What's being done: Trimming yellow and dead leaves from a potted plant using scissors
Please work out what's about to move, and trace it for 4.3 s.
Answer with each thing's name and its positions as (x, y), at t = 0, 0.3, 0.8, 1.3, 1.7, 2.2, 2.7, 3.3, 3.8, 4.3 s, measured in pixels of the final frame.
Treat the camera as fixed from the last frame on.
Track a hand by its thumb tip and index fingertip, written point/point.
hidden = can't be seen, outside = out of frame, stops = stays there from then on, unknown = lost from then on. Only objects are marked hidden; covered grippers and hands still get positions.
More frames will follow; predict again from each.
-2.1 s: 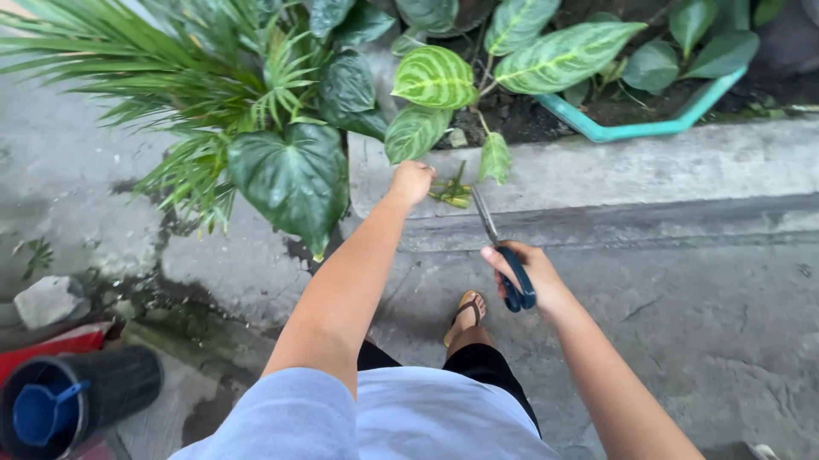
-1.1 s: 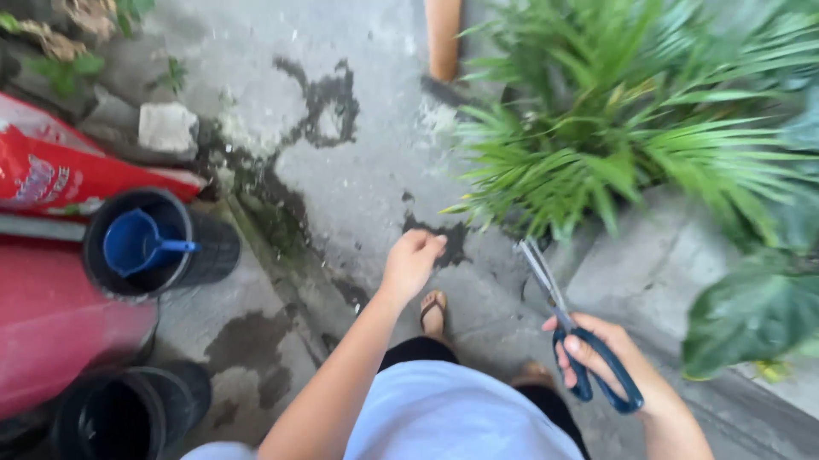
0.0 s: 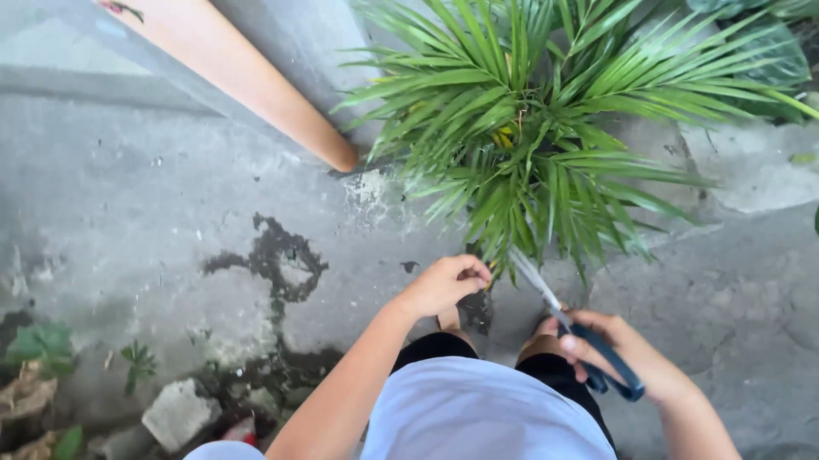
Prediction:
scissors with dark blue handles: (571, 328) (570, 302) (633, 263) (700, 155) (699, 120) (661, 138) (640, 136) (649, 72) (612, 78) (596, 81)
left hand: (482, 286)/(489, 286) (471, 260)/(482, 257) (496, 176)/(507, 171) (538, 92)/(530, 97) (524, 113)/(523, 120) (521, 119)/(520, 122) (525, 107)/(521, 120) (527, 106)/(527, 112) (521, 103)/(522, 105) (519, 102)/(520, 105)
right hand: (562, 343)/(547, 336) (566, 320)/(541, 305) (631, 273)/(591, 261) (689, 166)/(658, 171) (674, 129)/(682, 153) (633, 145)/(654, 166) (611, 141)/(641, 163) (626, 96)/(642, 83) (608, 103)/(623, 83) (615, 76)/(617, 84)

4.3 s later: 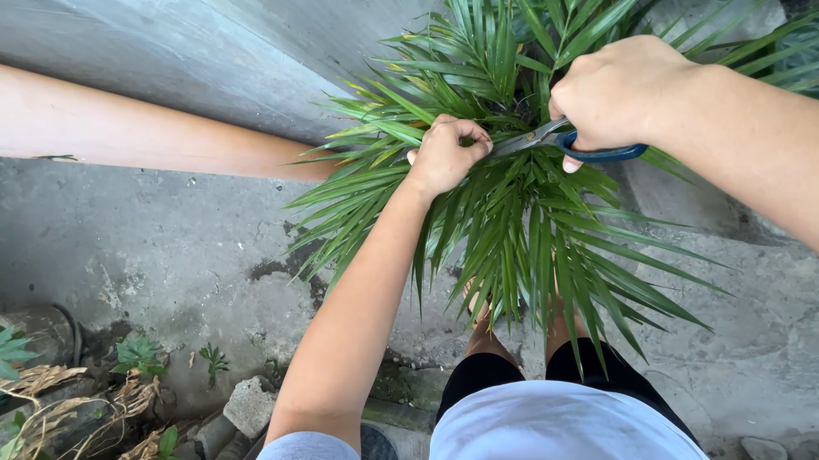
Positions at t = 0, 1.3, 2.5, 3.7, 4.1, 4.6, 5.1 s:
scissors with dark blue handles: (563, 135) (798, 407) outside (753, 131) (698, 69) (648, 123) (720, 183)
small dry leaf clipping: (490, 147) (624, 283) hidden hidden hidden hidden hidden
left hand: (486, 147)/(489, 149) (623, 272)/(615, 279) outside (563, 119)/(569, 97) (547, 0)/outside outside (613, 34)/(642, 49)
right hand: (585, 131)/(591, 136) (795, 420)/(734, 356) outside (735, 114)/(693, 133) (694, 46)/(646, 78) (644, 104)/(611, 117) (709, 176)/(677, 175)

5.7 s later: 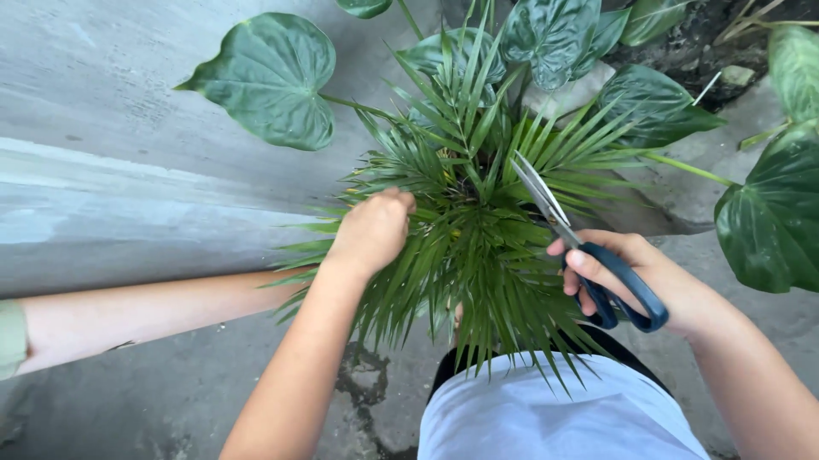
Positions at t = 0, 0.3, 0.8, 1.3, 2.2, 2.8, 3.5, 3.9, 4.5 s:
scissors with dark blue handles: (580, 252) (578, 255) (604, 308) (598, 456) (579, 449) (560, 429) (492, 402) (482, 364) (459, 325)
left hand: (387, 220)/(408, 215) (454, 267)/(436, 242) (493, 271)/(497, 268) (486, 309)/(492, 323) (523, 274)/(543, 237) (520, 282)/(545, 244) (434, 317)/(445, 310) (448, 263)/(449, 262) (430, 258)/(426, 269)
right hand: (570, 256)/(550, 260) (567, 262)/(548, 265) (604, 309)/(573, 297) (593, 459)/(570, 419) (573, 449)/(551, 422) (555, 429)/(536, 406) (482, 405)/(472, 386) (461, 363)/(487, 399) (437, 315)/(452, 337)

